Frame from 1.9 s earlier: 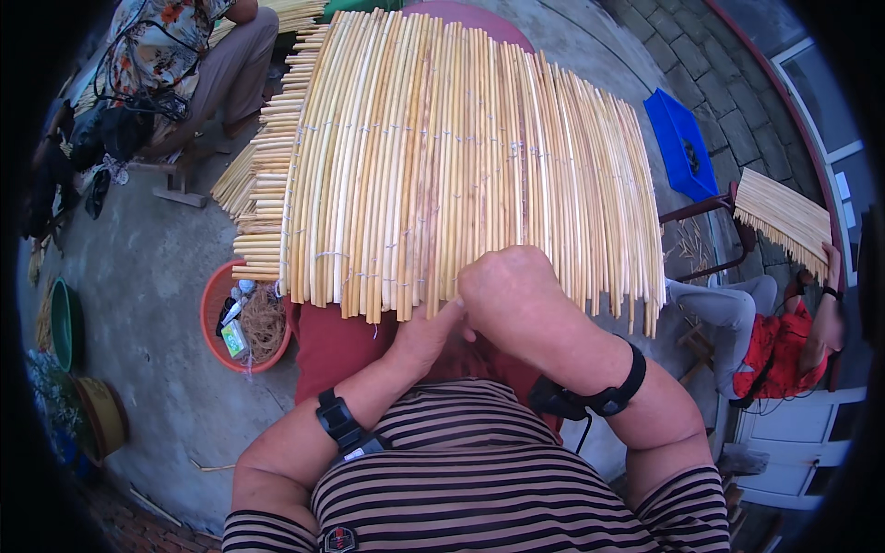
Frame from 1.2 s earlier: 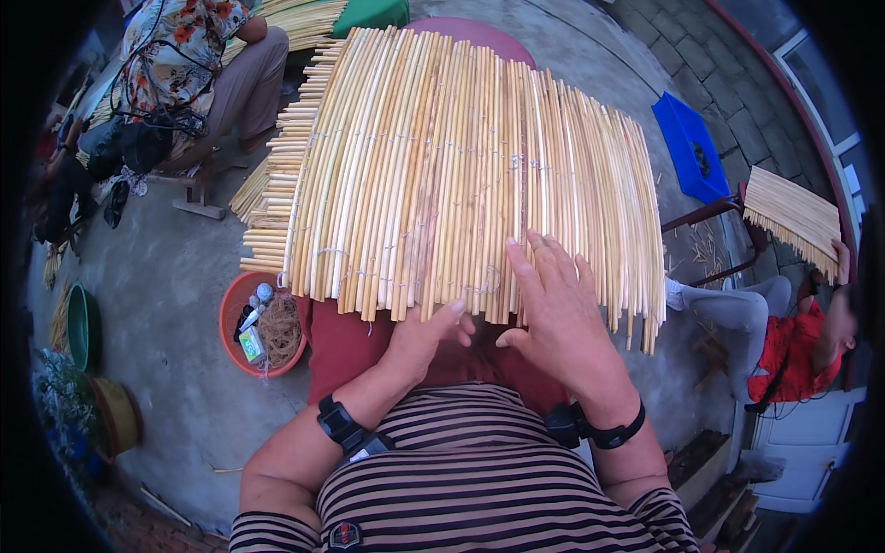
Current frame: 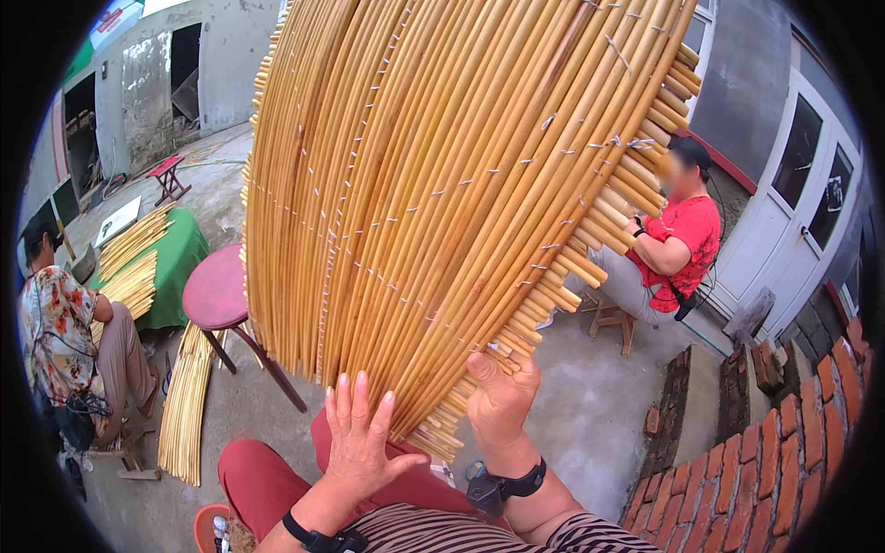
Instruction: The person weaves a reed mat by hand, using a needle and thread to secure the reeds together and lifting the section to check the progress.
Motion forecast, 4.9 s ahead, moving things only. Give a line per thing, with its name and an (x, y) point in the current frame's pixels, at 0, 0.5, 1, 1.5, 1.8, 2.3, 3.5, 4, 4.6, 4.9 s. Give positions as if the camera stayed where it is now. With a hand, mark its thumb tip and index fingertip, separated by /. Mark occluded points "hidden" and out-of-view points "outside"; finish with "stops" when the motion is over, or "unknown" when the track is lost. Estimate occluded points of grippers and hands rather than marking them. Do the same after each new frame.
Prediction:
woven reed mat: (436, 194) (289, 285) (273, 381) (281, 386) (289, 380) (284, 385) stops
left hand: (421, 464)/(391, 397) (283, 472)/(289, 437) (242, 504)/(249, 468) (328, 461)/(319, 422) (306, 462)/(312, 434) (309, 463)/(317, 437) stops
right hand: (464, 358)/(474, 325) (355, 397)/(352, 373) (337, 465)/(331, 463) (341, 444)/(330, 436) (345, 447)/(333, 441) (344, 449)/(333, 445) (346, 444)/(337, 425) (346, 450)/(336, 436) (346, 448)/(342, 452) (345, 450)/(341, 446)

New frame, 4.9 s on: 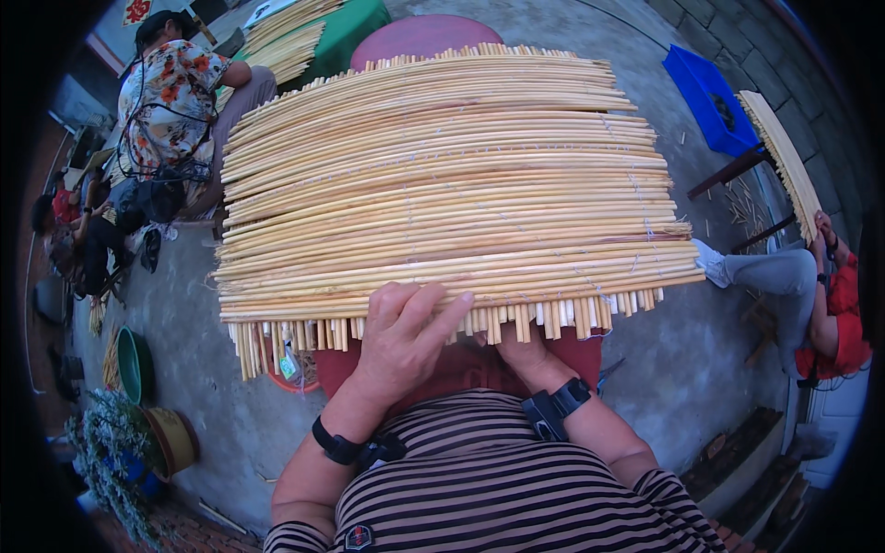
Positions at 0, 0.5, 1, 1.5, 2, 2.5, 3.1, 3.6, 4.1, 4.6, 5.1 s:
woven reed mat: (448, 194) (447, 195) (468, 180) outside (442, 82) (497, 210) (477, 256) (455, 256) (458, 252) (466, 260) (465, 255)
needle with white thread: hidden hidden hidden (184, 61) (283, 159) (477, 229) (460, 279) (461, 279) (461, 278) (461, 277) (460, 270)
left hand: (440, 326)/(465, 297) (432, 326)/(468, 299) (427, 313)/(447, 289) unknown
right hand: (481, 309)/(479, 302) (476, 327)/(476, 307) (469, 316)/(464, 300) (463, 329)/(445, 327) (461, 331)/(445, 331) (482, 310)/(464, 310) (470, 288)/(458, 297) (456, 305)/(444, 305) (461, 294)/(451, 295) (459, 280)/(448, 274) (456, 273)/(448, 274)

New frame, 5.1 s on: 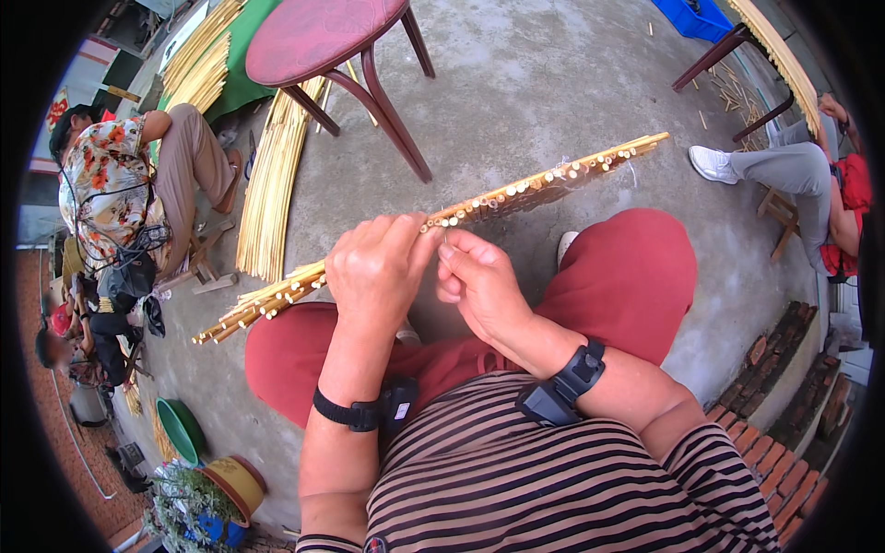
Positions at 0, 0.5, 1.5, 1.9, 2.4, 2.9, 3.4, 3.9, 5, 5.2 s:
woven reed mat: (442, 221) (447, 213) (438, 181) (407, 165) (392, 155) (387, 155) (387, 156) hidden (394, 160) (415, 171)
needle with white thread: (444, 239) (446, 233) (443, 206) (443, 126) (415, 128) (410, 126) (411, 127) (412, 127) (422, 153) (444, 197)
left hand: (430, 231)/(416, 223) (419, 211)/(405, 206) (399, 182)/(395, 168) (383, 127)/(377, 116) (376, 115)/(369, 106) stops
right hand: (440, 244)/(430, 248) (435, 261)/(423, 267) (455, 219)/(458, 222) (458, 136)/(465, 144) (433, 138)/(440, 137) (427, 135)/(429, 133) (430, 139)/(432, 137) (429, 139)/(432, 137) (431, 173)/(426, 155) (447, 221)/(439, 206)

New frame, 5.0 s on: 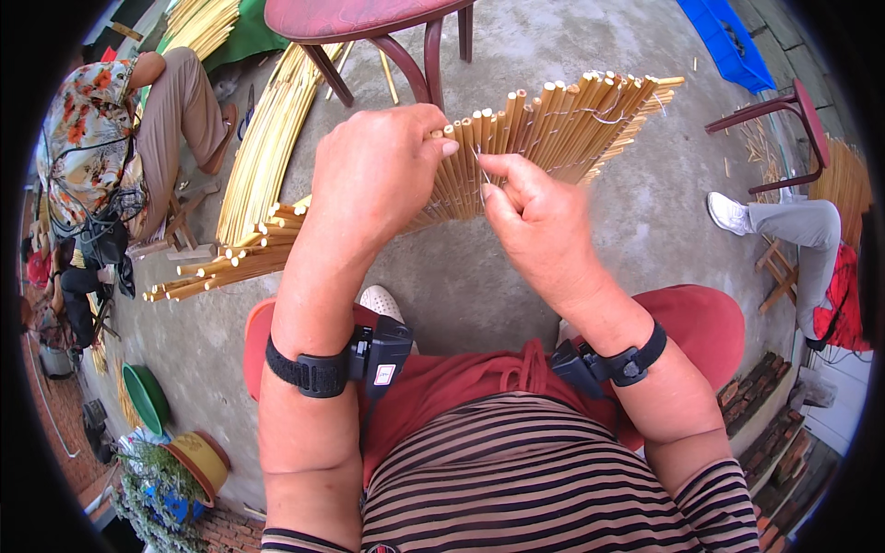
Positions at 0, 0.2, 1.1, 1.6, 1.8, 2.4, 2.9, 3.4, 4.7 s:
woven reed mat: (449, 173) (476, 196) (462, 224) (460, 231) (461, 234) (460, 230) (461, 228) (502, 218) (665, 329)
needle with white thread: (483, 171) (496, 228) (488, 299) (489, 309) (487, 311) (487, 308) (487, 306) (501, 293) (624, 402)
left hand: (446, 152)/(432, 145) (451, 226)/(447, 200) (445, 275)/(455, 243) (453, 279)/(460, 242) (454, 283)/(460, 247) (456, 271)/(458, 253) (454, 271)/(458, 253) (453, 269)/(456, 239) (614, 386)/(638, 388)
right hand: (490, 199)/(486, 174) (497, 258)/(487, 236) (499, 294)/(488, 277) (500, 294)/(484, 290) (497, 297)/(482, 297) (495, 286)/(485, 293) (497, 280)/(484, 289) (519, 297)/(488, 273) (641, 378)/(627, 385)

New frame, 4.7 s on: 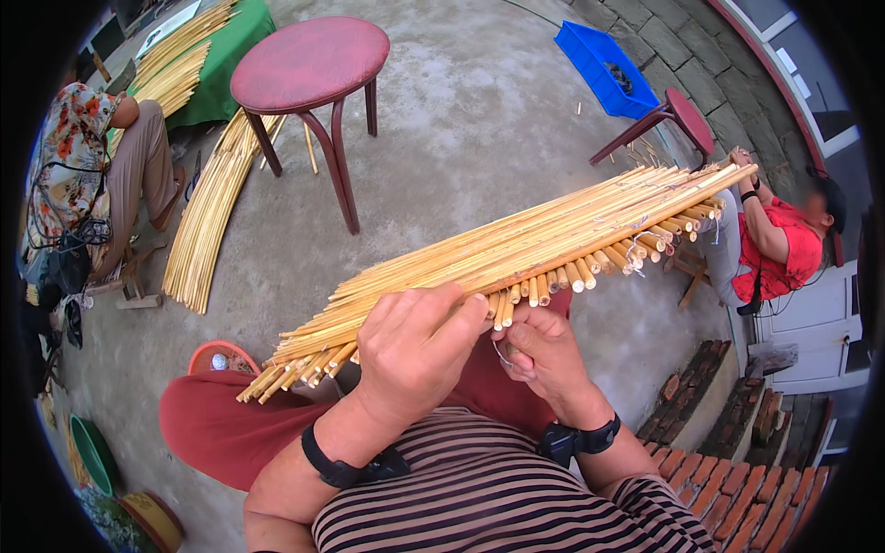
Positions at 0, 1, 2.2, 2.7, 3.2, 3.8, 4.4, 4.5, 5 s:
woven reed mat: (491, 263) (508, 239) (492, 227) (487, 220) (490, 218) (484, 214) (487, 222) (490, 230) (494, 107)
needle with white thread: (499, 351) hidden (508, 318) (503, 308) (505, 307) (495, 298) (492, 303) (493, 305) (398, 222)
left hand: (472, 323)/(479, 306) (471, 328)/(485, 276) (458, 307)/(471, 264) (455, 300)/(466, 260) (455, 294)/(461, 261) (451, 288)/(452, 265) (458, 294)/(460, 273) (459, 301)/(467, 269) (319, 233)/(312, 204)
right hand: (508, 328)/(496, 336) (525, 320)/(516, 315) (510, 302)/(501, 293) (506, 293)/(498, 285) (504, 290)/(495, 282) (499, 283)/(490, 276) (495, 282)/(487, 278) (499, 283)/(491, 281) (522, 275)/(525, 237)

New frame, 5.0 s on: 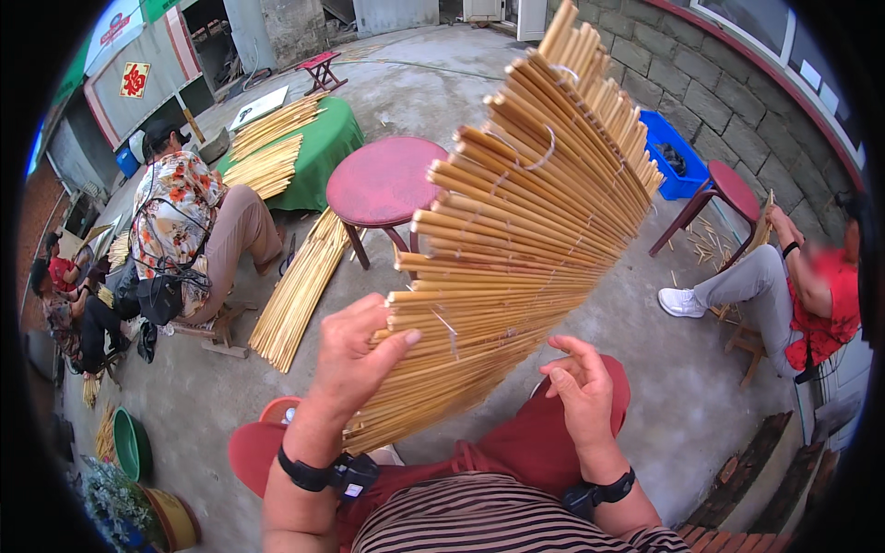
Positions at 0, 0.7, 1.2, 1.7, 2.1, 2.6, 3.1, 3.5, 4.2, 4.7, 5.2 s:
woven reed mat: (512, 249) (474, 218) (447, 285) (441, 289) (439, 294) (446, 291) (449, 291) (450, 288) (442, 287) (443, 286) (424, 288)
left hand: (396, 332)/(393, 313) (407, 315)/(422, 277) (414, 380)/(436, 357) (415, 382)/(433, 367) (416, 384)/(431, 369) (414, 382)/(432, 364) (403, 386)/(423, 367) (403, 382)/(425, 365) (404, 385)/(427, 363) (407, 383)/(429, 361) (408, 376)/(428, 350)
right hand: (550, 369)/(557, 339) (491, 409)/(480, 392) (452, 377)/(449, 350) (469, 391)/(467, 361) (470, 395)/(469, 363) (466, 396)/(468, 362) (459, 398)/(465, 360) (453, 401)/(460, 360) (445, 381)/(454, 341) (451, 377)/(460, 348) (472, 425)/(471, 410)

